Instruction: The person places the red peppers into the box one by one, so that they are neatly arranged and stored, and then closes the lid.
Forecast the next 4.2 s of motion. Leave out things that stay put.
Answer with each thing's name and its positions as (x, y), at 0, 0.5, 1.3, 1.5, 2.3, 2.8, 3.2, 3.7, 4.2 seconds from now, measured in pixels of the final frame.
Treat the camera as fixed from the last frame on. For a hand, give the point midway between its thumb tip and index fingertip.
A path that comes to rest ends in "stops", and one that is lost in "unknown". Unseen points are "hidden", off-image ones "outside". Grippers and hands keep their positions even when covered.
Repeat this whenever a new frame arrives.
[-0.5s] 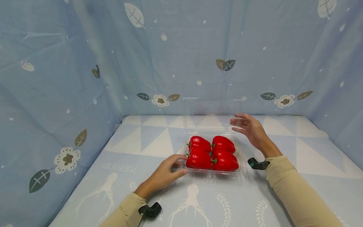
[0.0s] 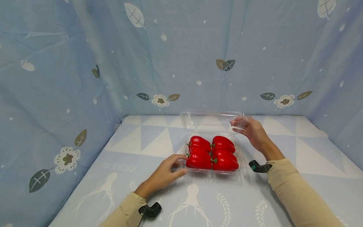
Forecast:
left hand: (186, 164) (186, 165) (187, 165) (187, 164) (184, 163) (180, 161) stops
right hand: (237, 119) (235, 124) (231, 131) (231, 136) (229, 149) (229, 150) (230, 150) (232, 146) (239, 146)

